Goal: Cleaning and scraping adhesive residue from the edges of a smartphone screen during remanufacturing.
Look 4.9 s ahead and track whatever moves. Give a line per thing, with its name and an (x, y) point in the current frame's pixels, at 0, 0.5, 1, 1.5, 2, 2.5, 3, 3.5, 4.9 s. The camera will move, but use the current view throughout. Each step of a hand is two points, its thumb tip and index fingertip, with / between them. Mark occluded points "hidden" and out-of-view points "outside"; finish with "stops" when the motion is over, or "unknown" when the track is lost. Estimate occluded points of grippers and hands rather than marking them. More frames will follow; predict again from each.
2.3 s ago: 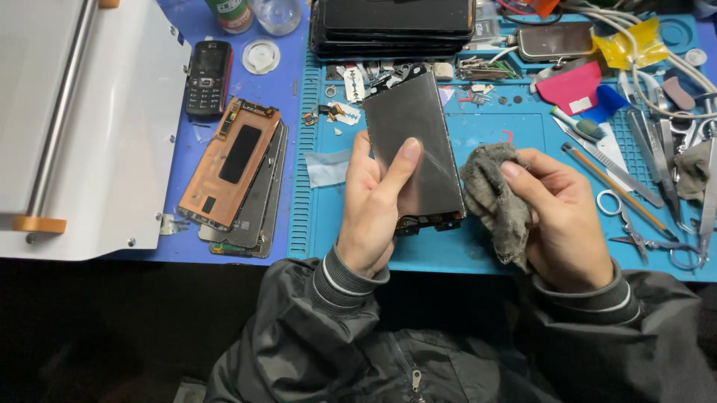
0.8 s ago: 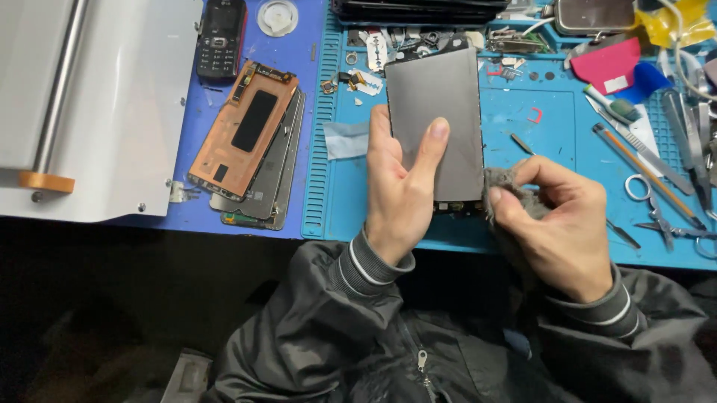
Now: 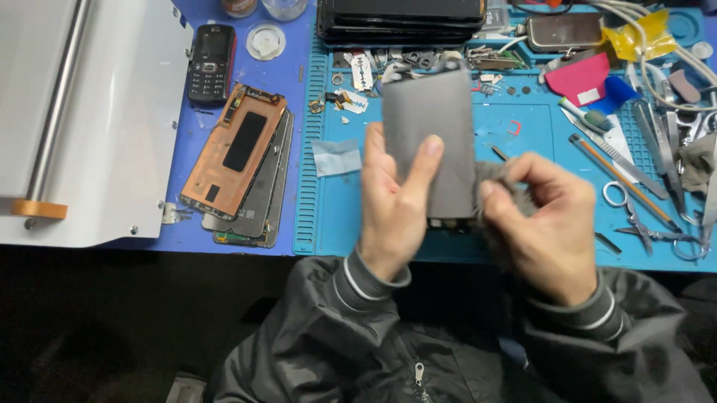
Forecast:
smartphone screen panel with gray backing: (431, 146) (440, 151) (444, 157) (443, 156) (462, 180) (469, 188) (457, 179) (474, 196) (472, 192)
dirty gray cleaning cloth: (500, 201) (502, 178) (501, 182) (496, 185) (512, 162) (521, 163) (532, 163) (532, 173) (530, 166)
left hand: (434, 145)/(420, 126) (442, 152)/(430, 130) (445, 152)/(439, 137) (445, 152)/(439, 119) (468, 172)/(462, 139) (475, 179)/(473, 139) (464, 170)/(458, 148) (482, 189)/(482, 154) (479, 182)/(477, 151)
right hand: (485, 195)/(496, 197) (491, 166)/(502, 173) (481, 171)/(492, 180) (478, 178)/(486, 182) (502, 145)/(512, 156) (515, 139)/(525, 153) (543, 137)/(542, 147) (524, 157)/(528, 164) (523, 152)/(530, 160)

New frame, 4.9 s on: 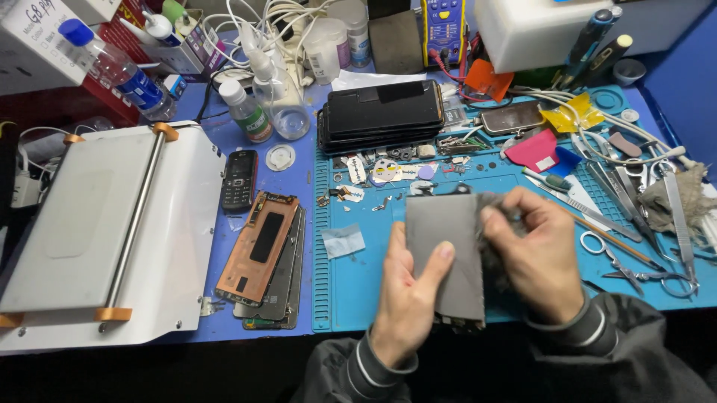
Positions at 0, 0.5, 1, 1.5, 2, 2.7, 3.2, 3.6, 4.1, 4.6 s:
smartphone screen panel with gray backing: (445, 259) (450, 263) (437, 256) (417, 239) (416, 233) (417, 230) (420, 230) (392, 216) (373, 201) (383, 206)
dirty gray cleaning cloth: (495, 229) (499, 223) (488, 236) (475, 256) (474, 248) (477, 247) (476, 244) (464, 266) (486, 258) (466, 268)
left hand: (448, 250)/(442, 225) (453, 255)/(447, 223) (439, 248)/(434, 224) (418, 233)/(410, 207) (417, 228)/(410, 211) (417, 223)/(409, 211) (422, 225)/(412, 207) (390, 213)/(381, 196) (369, 198)/(361, 176) (382, 203)/(369, 176)
right hand: (487, 219)/(494, 224) (489, 207)/(496, 213) (477, 226)/(486, 230) (460, 258)/(473, 263) (459, 243)/(474, 250) (461, 245)/(471, 250) (464, 235)/(475, 244) (450, 268)/(461, 272) (484, 245)/(490, 249) (457, 262)/(464, 259)

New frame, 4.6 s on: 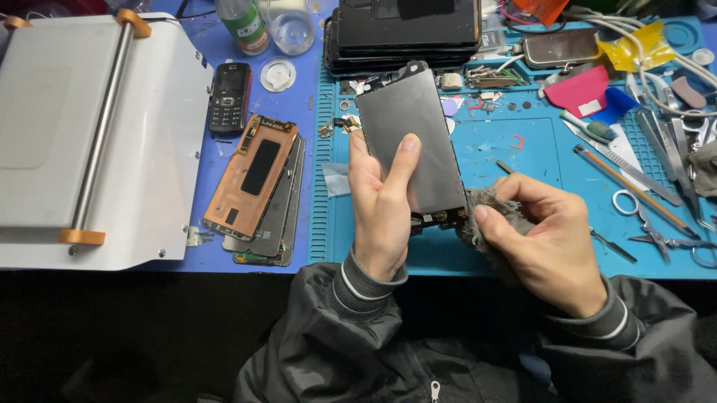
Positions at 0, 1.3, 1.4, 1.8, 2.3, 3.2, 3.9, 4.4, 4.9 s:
smartphone screen panel with gray backing: (411, 146) (434, 175) (439, 175) (414, 160) (419, 180) (440, 220) (440, 220) (428, 226) (442, 227)
dirty gray cleaning cloth: (493, 224) (496, 217) (500, 211) (483, 246) (683, 201) (694, 165) (694, 164) (693, 180) outside
left hand: (410, 141)/(398, 107) (435, 169)/(427, 148) (440, 167)/(434, 144) (411, 154)/(403, 130) (417, 191)/(410, 155) (405, 273)/(402, 248) (473, 341)/(469, 239) (445, 292)/(451, 266) (456, 299)/(462, 285)
right hand: (482, 217)/(491, 215) (478, 216)/(485, 218) (481, 206)/(489, 209) (462, 247)/(472, 254) (714, 190)/(699, 171) outside/(698, 177) (695, 198)/(689, 174) (677, 220)/(689, 178) outside

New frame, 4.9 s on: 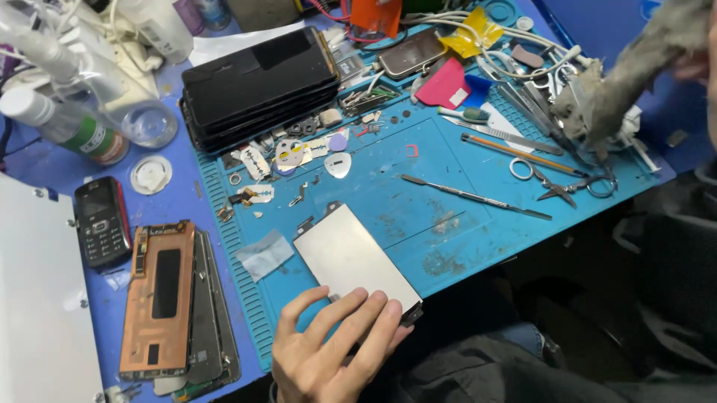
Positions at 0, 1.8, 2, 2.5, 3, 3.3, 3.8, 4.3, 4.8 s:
smartphone screen panel with gray backing: (356, 266) (373, 260) (373, 251) (365, 262) stops
black curved tweezers: hidden (569, 210) (527, 227) (485, 235) (494, 251) (477, 278) stops
left hand: (403, 323)/(399, 312) (420, 293)/(425, 287) (417, 292)/(422, 288) (413, 317)/(415, 321) (431, 282)/(430, 306) stops
right hand: (711, 37)/(702, 2) (566, 230)/(537, 222) (509, 229)/(514, 214) (468, 254)/(476, 232) (496, 263)/(505, 246) (493, 300)/(507, 279) (492, 301)/(504, 285) (484, 296)/(501, 284) (484, 296)/(502, 285)

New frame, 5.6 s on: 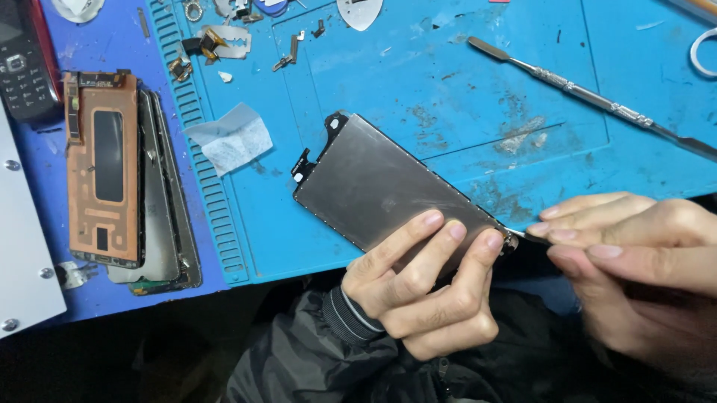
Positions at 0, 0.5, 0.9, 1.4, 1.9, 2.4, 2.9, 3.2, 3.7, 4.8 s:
black curved tweezers: (571, 249) (570, 248) (570, 249) (570, 251) (569, 253) (563, 251) (537, 238) (544, 242) (538, 238) (583, 288)
left hand: (489, 235)/(478, 282) (487, 235)/(477, 281) (486, 237)/(478, 279) (485, 236)/(476, 284) (484, 236)/(475, 284) (483, 244)/(476, 285) (481, 248)/(474, 285) (482, 255)/(476, 285) (483, 246)/(473, 287) (485, 253)/(479, 291)
right hand: (556, 257)/(603, 252) (560, 256)/(606, 256) (560, 255)/(607, 254) (557, 258)/(595, 260) (556, 257)/(602, 257) (550, 257)/(596, 255) (535, 245)/(581, 241) (536, 249)/(584, 244) (532, 245)/(562, 241) (534, 278)/(538, 263)

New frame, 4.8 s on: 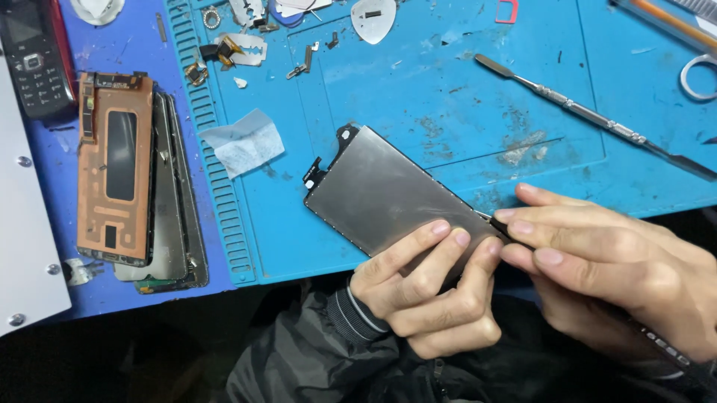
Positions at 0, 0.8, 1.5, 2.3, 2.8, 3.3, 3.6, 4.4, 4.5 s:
smartphone screen panel with gray backing: (403, 208) (407, 206) (410, 207) (413, 210) (422, 221) (421, 215) (424, 216) (444, 240) (445, 236)
black curved tweezers: (583, 285) (600, 272) (613, 246) (633, 194) (667, 252) (679, 225) outside (663, 192) (666, 189)
left hand: (491, 250)/(484, 287) (492, 245)/(484, 284) (492, 242)/(484, 287) (499, 244)/(483, 294) (510, 262)/(493, 300) (515, 260)/(499, 277) (516, 256)/(488, 286) (501, 255)/(524, 260) (480, 253)/(502, 252)
right hand: (534, 277)/(540, 261) (550, 252)/(576, 258) (572, 244)/(614, 226) (568, 189)/(627, 168) (567, 227)/(572, 202) (591, 233)/(565, 175) (676, 235)/(692, 199) (592, 205)/(627, 160) (594, 204)/(628, 162)

